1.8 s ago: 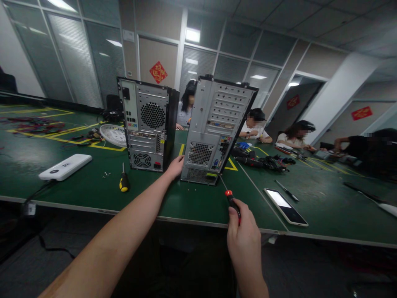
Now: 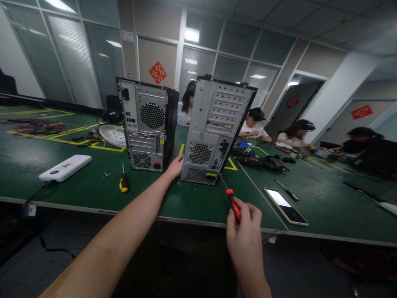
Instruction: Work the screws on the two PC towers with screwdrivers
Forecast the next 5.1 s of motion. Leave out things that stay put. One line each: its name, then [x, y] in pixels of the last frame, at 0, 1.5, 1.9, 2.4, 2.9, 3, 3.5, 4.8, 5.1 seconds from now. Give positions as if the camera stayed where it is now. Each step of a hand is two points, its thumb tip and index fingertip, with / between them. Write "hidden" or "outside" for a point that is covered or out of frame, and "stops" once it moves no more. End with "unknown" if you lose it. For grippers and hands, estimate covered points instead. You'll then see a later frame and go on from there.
right hand: [233, 209]/[232, 197] [228, 210]/[231, 203] [227, 207]/[233, 208] [231, 208]/[230, 200] stops

